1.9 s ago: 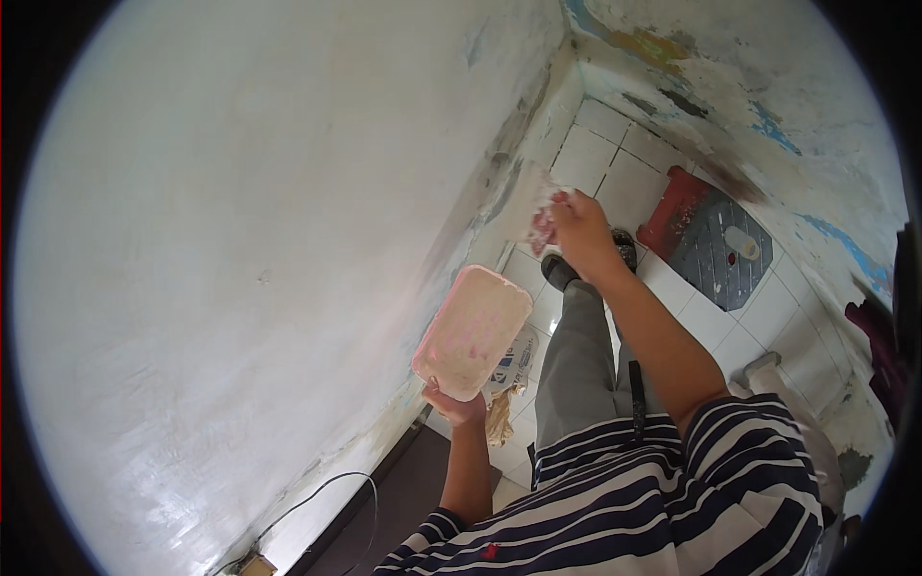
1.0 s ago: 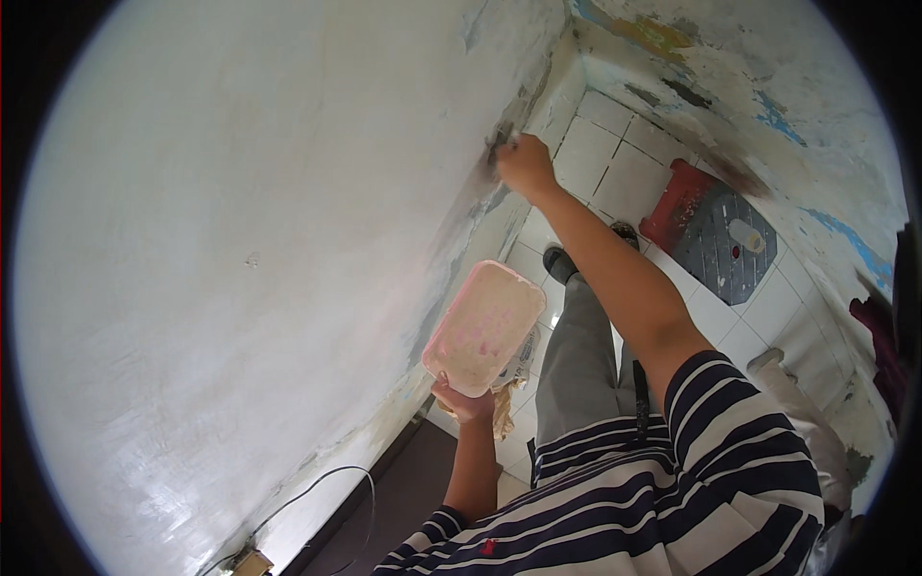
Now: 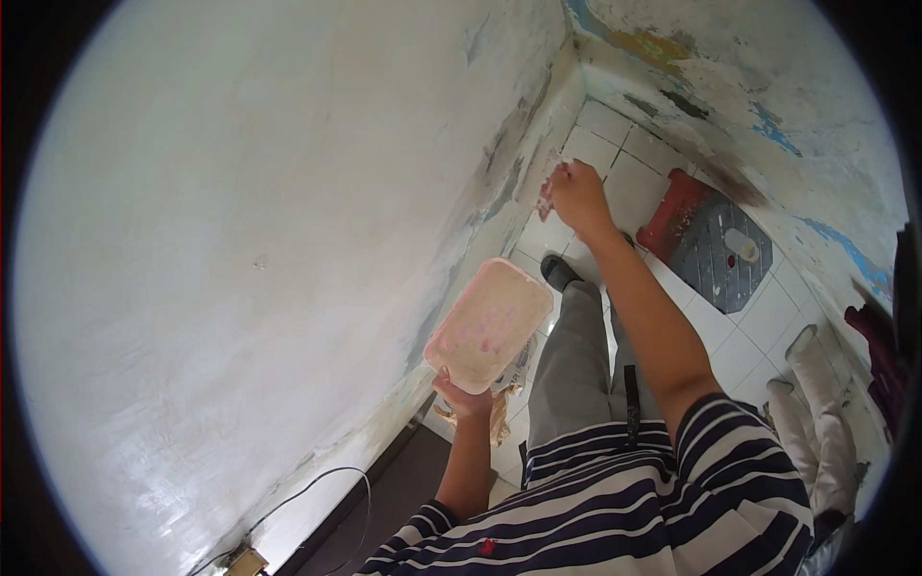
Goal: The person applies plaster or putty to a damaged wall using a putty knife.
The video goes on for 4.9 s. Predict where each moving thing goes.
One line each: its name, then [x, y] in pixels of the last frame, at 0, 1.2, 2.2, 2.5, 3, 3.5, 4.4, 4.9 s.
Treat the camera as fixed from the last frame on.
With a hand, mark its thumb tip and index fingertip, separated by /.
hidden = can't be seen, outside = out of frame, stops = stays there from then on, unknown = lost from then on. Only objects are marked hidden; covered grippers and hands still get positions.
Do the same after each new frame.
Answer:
pink plastic putty tray: [488, 325] [477, 327] [479, 330] [474, 327] [470, 331] [463, 343] [449, 341] [452, 343]
wide putty knife with red handle: [545, 184] [560, 162] [571, 96] [527, 129] [556, 146] [575, 150] [497, 157] [542, 180]
left hand: [442, 368]/[449, 332] [434, 372]/[438, 335] [426, 370]/[436, 336] [421, 371]/[431, 336] [423, 377]/[428, 339] [417, 390]/[423, 351] [392, 375]/[405, 343] [395, 384]/[407, 350]
right hand: [551, 172]/[551, 181] [566, 161]/[567, 165] [596, 90]/[587, 108] [525, 118]/[531, 126] [567, 129]/[571, 136] [577, 135]/[574, 148] [500, 137]/[504, 147] [544, 152]/[547, 160]

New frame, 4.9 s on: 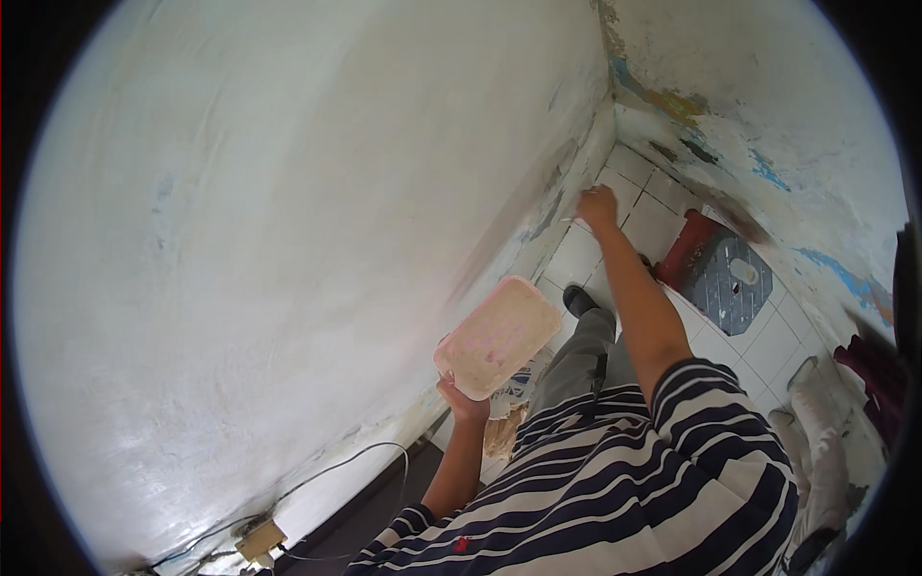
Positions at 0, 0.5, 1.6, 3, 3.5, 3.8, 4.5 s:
pink plastic putty tray: [498, 337] [520, 321] [541, 300] [550, 389] [560, 400] [560, 396] [564, 393]
wide putty knife with red handle: [579, 210] [622, 175] [543, 348] [593, 226] [553, 204] [568, 201] [546, 178]
left hand: [446, 369]/[458, 341] [479, 364]/[487, 330] [497, 347]/[479, 304] [504, 417]/[513, 391] [524, 429]/[532, 407] stops
right hand: [582, 187]/[584, 193] [656, 165]/[645, 163] [569, 337]/[546, 340] [611, 223]/[607, 215] [559, 191]/[558, 192] [560, 186]/[560, 183] [552, 173]/[550, 169]

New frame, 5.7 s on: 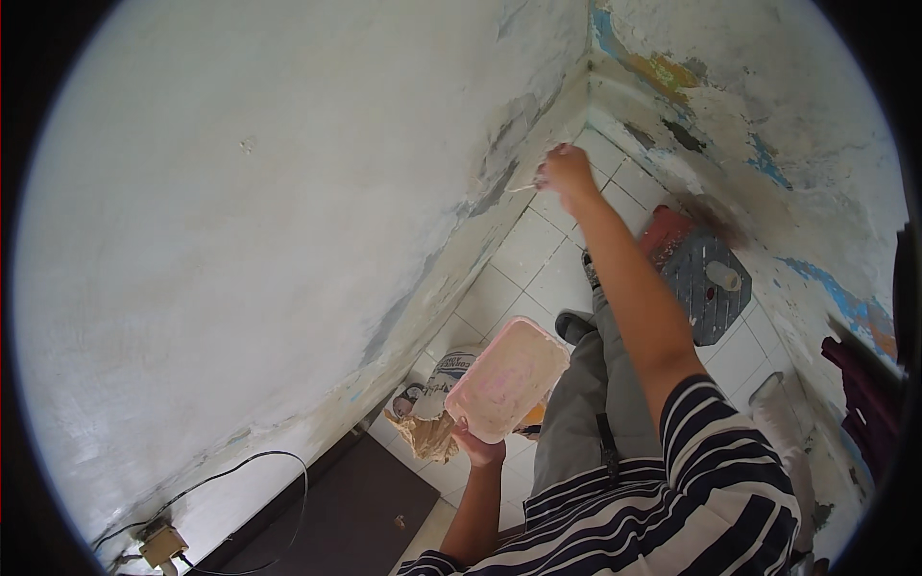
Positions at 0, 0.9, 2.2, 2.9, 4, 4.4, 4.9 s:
pink plastic putty tray: [507, 379] [497, 391] [489, 399] [495, 387] stops
wide putty knife with red handle: [536, 173] [535, 176] [478, 189] [527, 183] [493, 128] [508, 154] [535, 176]
left hand: [456, 419]/[470, 384] [448, 431]/[460, 397] [443, 440]/[453, 405] [447, 429]/[458, 394] unknown
right hand: [545, 154]/[541, 152] [548, 170]/[544, 166] [508, 185]/[504, 181] [530, 161]/[529, 157] [509, 128]/[509, 127] [522, 128]/[519, 136] [543, 157]/[541, 158]

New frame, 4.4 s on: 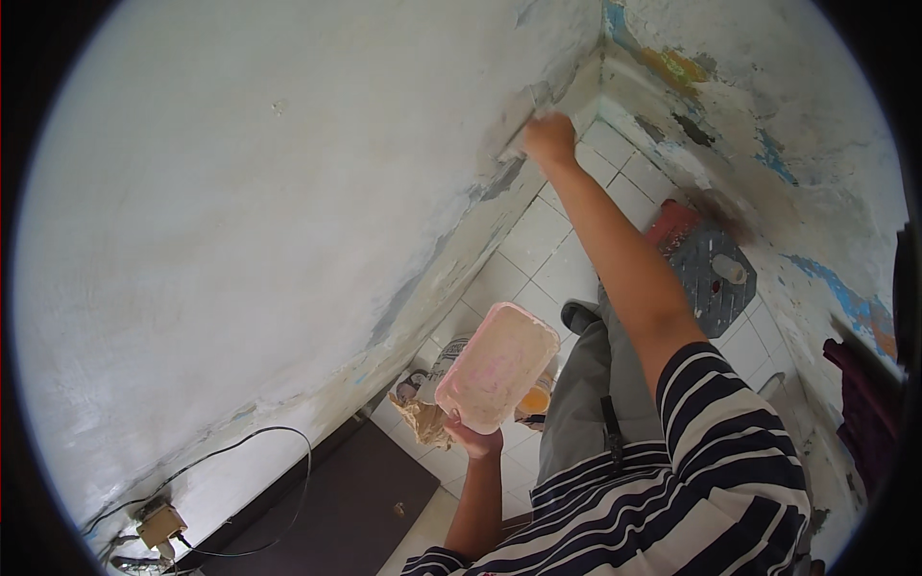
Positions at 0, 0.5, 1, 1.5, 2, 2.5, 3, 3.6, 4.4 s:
wide putty knife with red handle: [521, 140] [546, 163] [565, 158] [574, 145] [572, 126] [546, 114] [511, 110] [532, 132] [599, 255]
right hand: [535, 115]/[533, 122] [555, 144]/[552, 146] [565, 139]/[562, 143] [576, 124]/[571, 131] [581, 116]/[576, 124] [580, 112]/[576, 114] [533, 113]/[536, 111] [554, 141]/[556, 136] [624, 262]/[628, 245]

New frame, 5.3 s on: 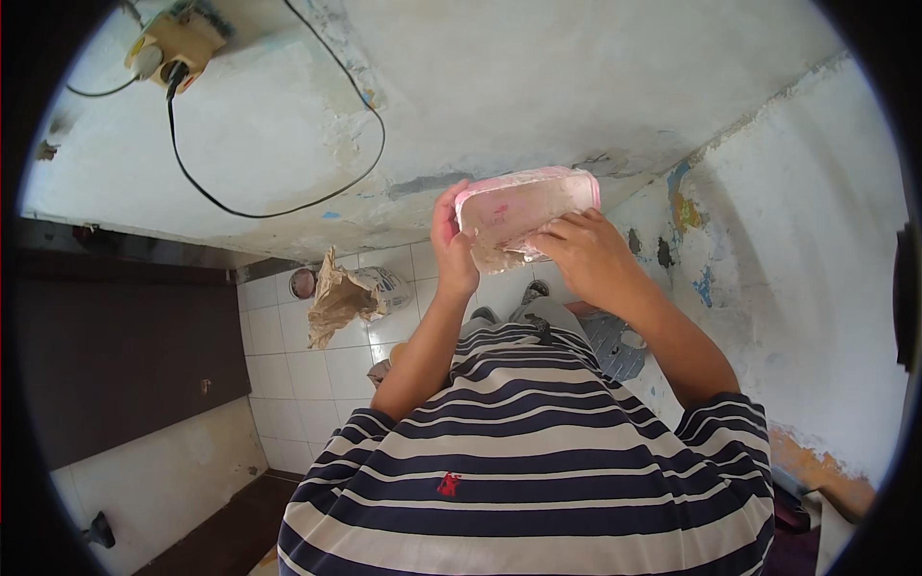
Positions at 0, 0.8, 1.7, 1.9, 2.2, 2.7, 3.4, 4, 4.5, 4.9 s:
pink plastic putty tray: [524, 216] [515, 213] [523, 219] [519, 227] [496, 241] [474, 264] [479, 262] [483, 264] [496, 257] [512, 245]
wide putty knife with red handle: [530, 242] [517, 234] [530, 222] [554, 183] [608, 187] [576, 182] [600, 198] [588, 150] [581, 166] [584, 162]
left hand: [472, 232]/[466, 184] [467, 214]/[465, 173] [471, 206]/[480, 191] [464, 210]/[478, 196] [446, 230]/[456, 220] [430, 247]/[436, 243] [437, 244]/[440, 243] [442, 249]/[445, 245] [458, 242]/[457, 237] [477, 226]/[474, 222]
right hand: [560, 251]/[539, 241] [549, 230]/[535, 218] [546, 205]/[538, 196] [577, 173]/[568, 168] [626, 198]/[625, 189] [586, 179]/[586, 177] [609, 187]/[605, 188] [598, 160]/[598, 161] [591, 171]/[587, 171] [591, 173]/[589, 172]

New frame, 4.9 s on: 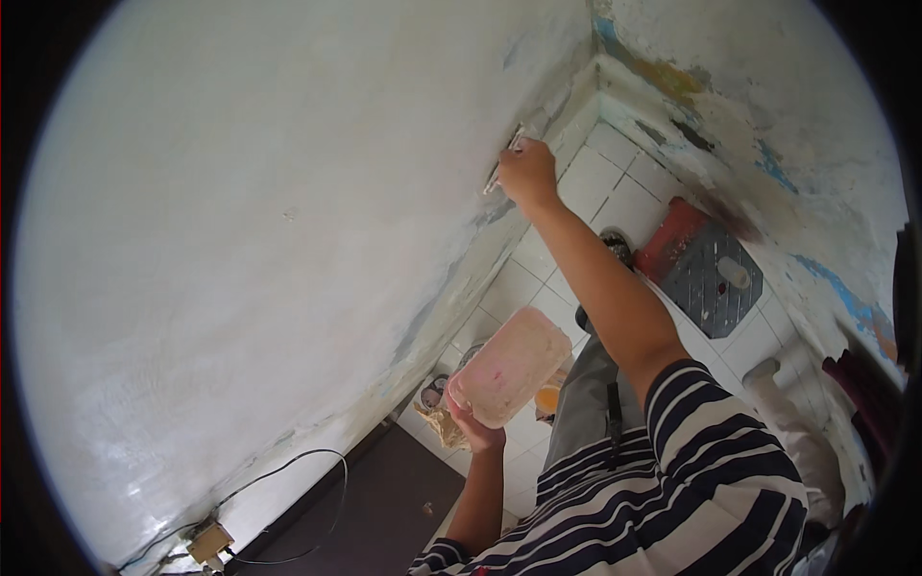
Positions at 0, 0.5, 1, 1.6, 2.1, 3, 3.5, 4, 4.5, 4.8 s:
wide putty knife with red handle: [504, 158] [517, 174] [554, 181] [515, 170] [512, 161] [546, 175] [534, 160] [522, 134] [515, 129] [542, 192]
right hand: [524, 163]/[521, 161] [534, 170]/[530, 169] [564, 173]/[560, 164] [535, 154]/[533, 154] [521, 148]/[529, 149] [546, 161]/[544, 170] [546, 142]/[544, 148] [543, 117]/[541, 123] [531, 119]/[527, 127] [554, 169]/[547, 176]

